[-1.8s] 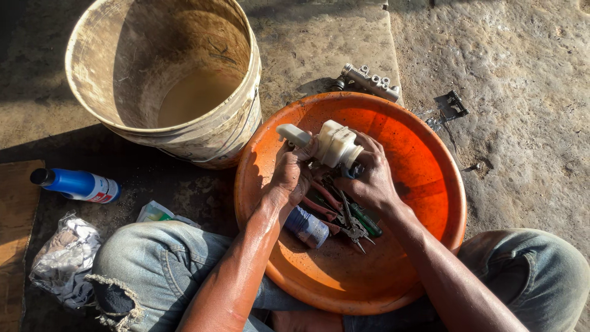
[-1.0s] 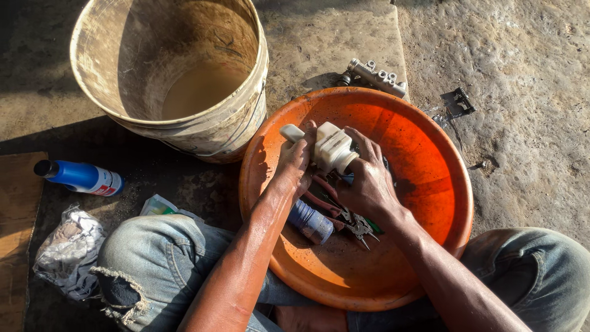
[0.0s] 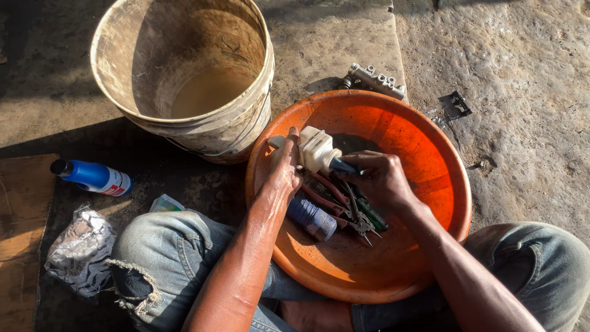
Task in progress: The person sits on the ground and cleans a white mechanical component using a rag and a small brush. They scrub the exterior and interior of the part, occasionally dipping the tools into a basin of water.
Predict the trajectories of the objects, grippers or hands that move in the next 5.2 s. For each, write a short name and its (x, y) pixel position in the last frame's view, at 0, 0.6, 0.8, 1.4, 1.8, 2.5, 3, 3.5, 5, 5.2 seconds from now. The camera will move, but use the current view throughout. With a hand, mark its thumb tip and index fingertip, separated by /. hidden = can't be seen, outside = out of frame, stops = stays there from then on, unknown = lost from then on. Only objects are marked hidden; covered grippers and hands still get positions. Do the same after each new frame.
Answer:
white plastic fluid reservoir: (315, 149) (321, 156) (321, 151) (314, 154) (322, 154) (329, 160) (332, 162) (334, 166) (337, 163) (339, 161)
wet dark blue-grey rag: (345, 167) (367, 174) (363, 173) (342, 161) (340, 177) hidden hidden hidden hidden hidden
left hand: (293, 130)/(303, 135) (309, 129)/(322, 132) (300, 128)/(323, 132) (296, 126)/(320, 135) (303, 135)/(321, 132) (318, 145)/(325, 138) (321, 152)/(325, 140) (321, 154)/(327, 145) (328, 149)/(333, 144) (330, 147)/(335, 144)
right hand: (345, 174)/(344, 156) (379, 175)/(373, 158) (379, 161)/(370, 153) (332, 175)/(341, 158) (326, 202)/(326, 166) (324, 214)/(321, 183) (329, 209)/(330, 182) (330, 217)/(323, 181) (333, 195)/(335, 182) (331, 192)/(335, 178)

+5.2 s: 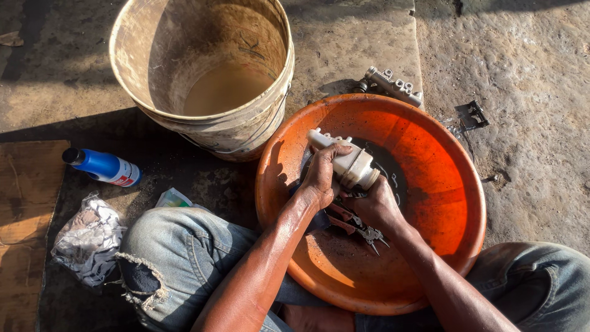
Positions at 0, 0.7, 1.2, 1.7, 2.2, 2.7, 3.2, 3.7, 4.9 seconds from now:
white plastic fluid reservoir: (352, 163) (357, 168) (347, 164) (345, 168) (344, 165) (342, 161) (326, 158) (328, 150) (347, 157)
wet dark blue-grey rag: hidden hidden hidden hidden hidden (354, 190) (361, 172) (375, 168) (365, 187)
left hand: (344, 148)/(348, 146) (349, 150)/(352, 142) (330, 135)/(343, 139) (333, 140)/(346, 141) (332, 139)/(342, 137) (327, 127)/(351, 146) (318, 124)/(338, 138) (309, 120)/(341, 137) (337, 140)/(339, 136)
right hand: (343, 195)/(348, 180) (350, 215)/(359, 196) (362, 214)/(342, 190) (350, 234)/(343, 203) (336, 225)/(334, 207) (335, 200)/(341, 189) (382, 167)/(382, 160) (380, 186)/(378, 167) (347, 205)/(347, 175)

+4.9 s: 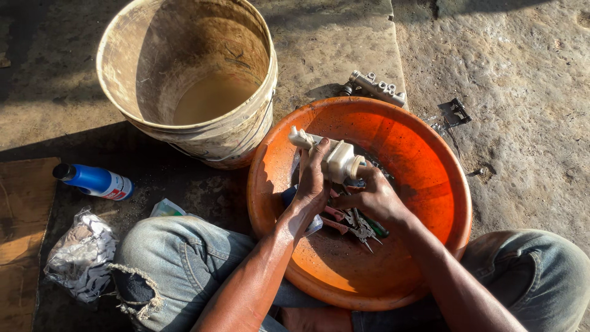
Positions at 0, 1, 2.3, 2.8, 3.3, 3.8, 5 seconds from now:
white plastic fluid reservoir: (335, 159) (336, 167) (344, 153) (343, 157) (346, 155) (349, 159) (322, 153)
wet dark blue-grey rag: (353, 187) (341, 197) (345, 183) (349, 189) (347, 195) (342, 202) (337, 185)
left hand: (323, 142)/(326, 138) (338, 146)/(339, 151) (320, 138)/(329, 142) (324, 146)/(326, 148) (326, 135)/(328, 147) (336, 140)/(338, 151) (297, 128)/(327, 132)
right hand: (336, 205)/(335, 176) (336, 208)/(342, 189) (337, 202)/(330, 170) (354, 214)/(336, 174) (352, 207)/(337, 168) (355, 216)/(337, 175) (338, 205)/(335, 182)

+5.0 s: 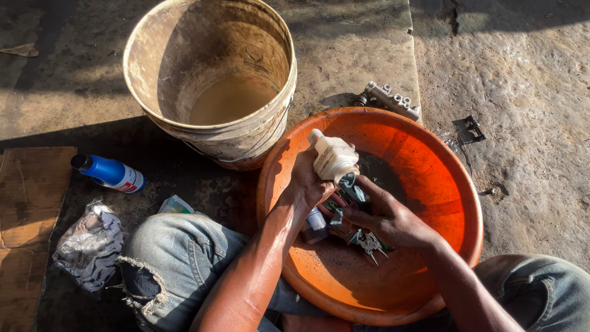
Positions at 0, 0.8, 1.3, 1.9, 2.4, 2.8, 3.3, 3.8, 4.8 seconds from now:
white plastic fluid reservoir: (335, 158) (324, 152) (339, 164) (341, 168) (338, 174) (334, 172) (327, 157) (332, 150) (338, 173)
wet dark blue-grey rag: (348, 191) (373, 185) (342, 204) (346, 200) (347, 202) (344, 196) (377, 193) (370, 184) (340, 202)
left hand: (311, 131)/(342, 137) (298, 125)/(333, 132) (325, 148)/(338, 140) (326, 147)/(343, 149) (327, 153)/(344, 158) (324, 150)/(347, 160) (316, 141)/(345, 139) (313, 135)/(336, 133) (345, 151)/(348, 157)
right hand: (348, 211)/(346, 187) (370, 174)/(375, 164) (327, 218)/(338, 197) (329, 215)/(337, 196) (338, 212)/(345, 198) (340, 205)/(338, 189) (381, 174)/(385, 169) (380, 164)/(370, 168) (336, 212)/(343, 199)

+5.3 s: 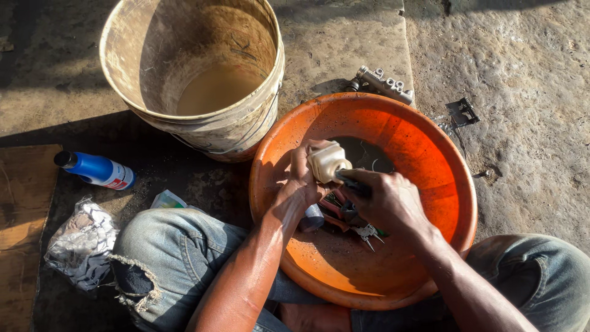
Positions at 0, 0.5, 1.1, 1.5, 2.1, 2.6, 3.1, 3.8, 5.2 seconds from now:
white plastic fluid reservoir: (328, 161) (325, 153) (337, 157) (354, 148) (350, 156) (353, 154) (345, 163) (329, 143) (326, 152)
wet dark blue-grey rag: (352, 184) (365, 186) (358, 168) hidden hidden hidden hidden (372, 168) (365, 196)
left hand: (321, 141)/(335, 144) (316, 130)/(332, 135) (335, 130)/(340, 143) (364, 150)/(346, 153) (347, 140)/(344, 141) (330, 134)/(345, 137) (313, 125)/(342, 137) (282, 119)/(335, 129) (291, 139)/(332, 135)
right hand: (345, 191)/(350, 179) (369, 176)/(369, 167) (357, 198)/(353, 178) (350, 198)/(353, 176) (351, 203)/(351, 179) (345, 201)/(344, 169) (338, 194)/(351, 193) (386, 166)/(382, 162) (361, 180)/(371, 170)

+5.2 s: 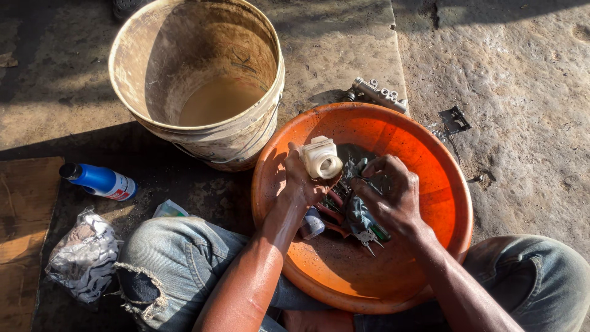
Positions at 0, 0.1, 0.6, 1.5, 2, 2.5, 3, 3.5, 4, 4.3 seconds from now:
white plastic fluid reservoir: (321, 158) (322, 158) (323, 156) (332, 167) (325, 163) (338, 171) (332, 164) (340, 165) (344, 164) (336, 157)
wet dark blue-grey rag: (360, 199) (360, 198) (346, 183) (336, 195) (345, 199) hidden hidden hidden hidden hidden
left hand: (286, 146)/(327, 142) (286, 145)/(326, 142) (287, 144)/(328, 145) (295, 143)/(326, 154) (291, 145)/(322, 156) (317, 144)/(310, 147) (309, 137)/(315, 142) (323, 136)/(310, 134) (328, 137)/(312, 135) (311, 130)/(319, 138)
right hand: (355, 183)/(365, 173) (356, 181)/(368, 167) (337, 194)/(340, 164) (336, 202)/(337, 188) (332, 203)/(337, 181) (324, 213)/(341, 192) (329, 208)/(343, 199) (320, 211)/(323, 188) (332, 212)/(339, 190) (333, 197)/(342, 189)

